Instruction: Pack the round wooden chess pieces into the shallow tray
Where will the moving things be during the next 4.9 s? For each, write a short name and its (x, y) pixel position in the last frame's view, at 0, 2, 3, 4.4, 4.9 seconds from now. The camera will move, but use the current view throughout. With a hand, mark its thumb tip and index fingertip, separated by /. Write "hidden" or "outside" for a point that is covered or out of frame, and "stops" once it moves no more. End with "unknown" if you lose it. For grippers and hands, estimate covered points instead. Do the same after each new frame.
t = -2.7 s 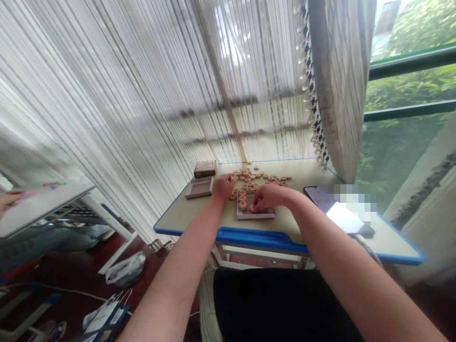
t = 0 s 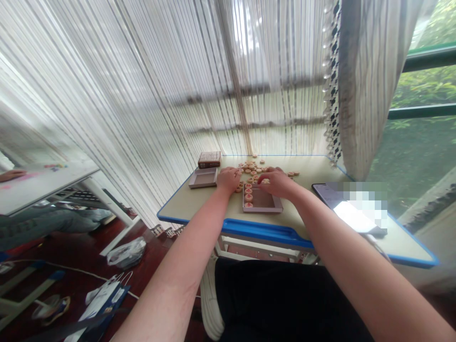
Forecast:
left hand: (239, 172)/(240, 170) (239, 174)/(243, 174) (247, 170)/(245, 179) (239, 168)/(238, 175) (243, 170)/(241, 171)
right hand: (260, 186)/(259, 185) (250, 171)/(247, 170) (254, 167)/(254, 172) (256, 166)/(257, 171) (252, 170)/(252, 175)

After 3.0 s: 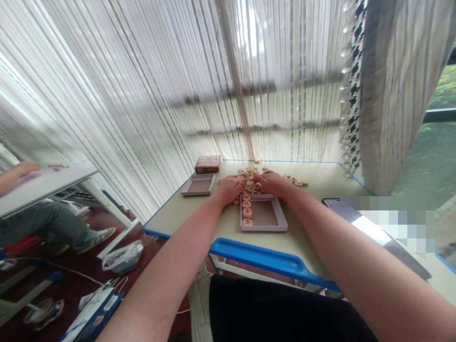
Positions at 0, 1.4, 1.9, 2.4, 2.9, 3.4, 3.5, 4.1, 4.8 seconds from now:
left hand: (246, 180)/(245, 189) (238, 176)/(237, 184) (242, 178)/(241, 179) unknown
right hand: (255, 175)/(255, 181) (257, 175)/(259, 180) (253, 179)/(253, 185) (255, 177)/(255, 183) (268, 175)/(269, 178) (264, 180)/(259, 182) (265, 180)/(260, 182) (264, 181)/(259, 181) (268, 177)/(262, 179)

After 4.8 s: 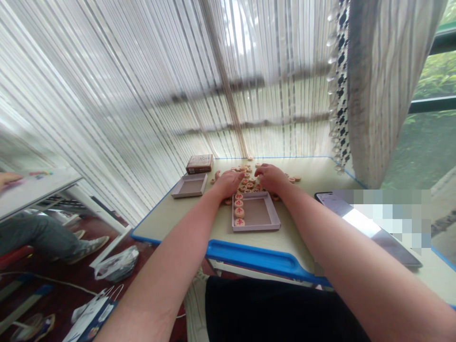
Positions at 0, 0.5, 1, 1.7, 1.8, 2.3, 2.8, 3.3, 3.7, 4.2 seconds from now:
left hand: (243, 174)/(244, 177) (244, 173)/(243, 179) (241, 172)/(240, 179) (241, 174)/(242, 174) (242, 175)/(242, 177) (240, 174)/(237, 183) (238, 176)/(236, 182) (242, 177)/(244, 181) (217, 162)/(223, 169) (226, 174)/(225, 180)
right hand: (260, 174)/(255, 176) (270, 166)/(264, 168) (284, 164)/(278, 161) (273, 172)/(273, 169) (273, 172)/(274, 170) (270, 174)/(267, 170) (270, 172)/(269, 169) (268, 173)/(266, 171) (283, 167)/(281, 162) (264, 172)/(259, 169)

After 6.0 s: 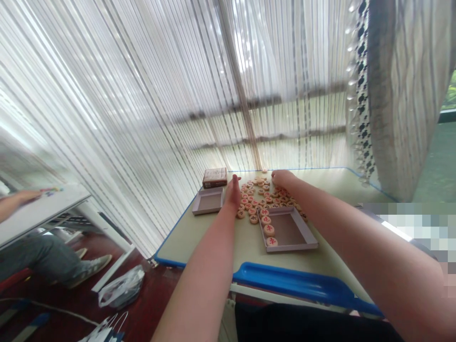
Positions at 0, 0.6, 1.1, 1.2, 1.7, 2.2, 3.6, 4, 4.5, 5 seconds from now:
round wooden chess piece: (274, 181) (286, 220) (293, 236) (297, 236) (302, 246) (297, 249) (287, 266) (283, 262) (281, 254) (282, 255)
left hand: (232, 177)/(241, 178) (242, 181)/(245, 190) (244, 184)/(244, 195) (248, 185)/(247, 194) (255, 207)/(251, 210) (259, 213)/(255, 213) (249, 211)/(246, 211) (249, 211)/(246, 211) (248, 211)/(245, 211) (249, 216)/(253, 212)
right hand: (273, 182)/(272, 178) (281, 215)/(284, 211) (284, 224)/(283, 220) (284, 225)/(283, 220) (289, 228)/(283, 221) (288, 233)/(284, 229) (276, 247)/(272, 242) (276, 242)/(271, 238) (275, 234)/(271, 231) (279, 227)/(273, 222)

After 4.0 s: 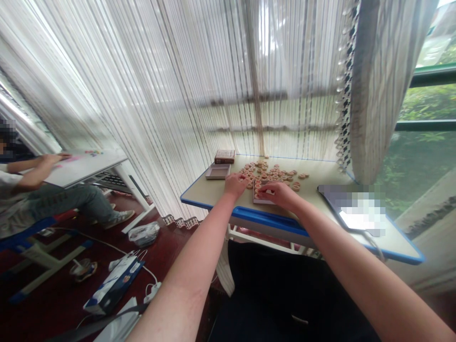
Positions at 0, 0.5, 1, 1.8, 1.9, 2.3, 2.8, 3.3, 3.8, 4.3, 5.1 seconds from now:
left hand: (248, 178)/(246, 179) (247, 178)/(245, 179) (247, 182)/(251, 181) (247, 182)/(246, 182) (248, 182)/(247, 181) (250, 183)/(252, 181) (250, 182)/(251, 181) (251, 182)/(251, 181) (251, 182)/(251, 181) (258, 183)/(255, 165) (259, 179)/(260, 183)
right hand: (261, 194)/(258, 193) (262, 191)/(260, 191) (265, 187)/(262, 186) (270, 184)/(268, 183) (272, 184)/(270, 182) (283, 191)/(274, 183) (278, 186)/(271, 186) (272, 190)/(266, 188) (272, 190)/(266, 187) (268, 179)/(265, 179) (272, 188)/(276, 191)

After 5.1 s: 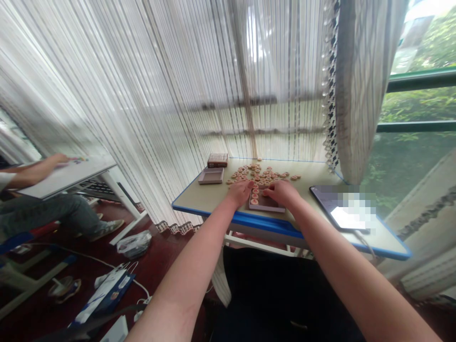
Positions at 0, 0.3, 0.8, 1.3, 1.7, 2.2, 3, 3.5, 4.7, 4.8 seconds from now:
round wooden chess piece: hidden hidden hidden hidden hidden hidden hidden (256, 179) (265, 192) (263, 190)
left hand: (252, 182)/(254, 186) (253, 183)/(254, 187) (253, 184)/(254, 187) (253, 184)/(254, 187) (241, 185)/(244, 182) (234, 186)/(236, 184) (236, 183)/(239, 180) (234, 185)/(236, 182) (230, 184)/(231, 178) (231, 185)/(231, 179)
right hand: (265, 191)/(269, 194) (265, 193)/(265, 192) (263, 191)/(264, 190) (264, 190)/(263, 189) (289, 186)/(286, 180) (288, 185)/(285, 182) (257, 179)/(257, 178) (256, 178)/(258, 178) (268, 193)/(266, 192) (267, 192)/(265, 190)

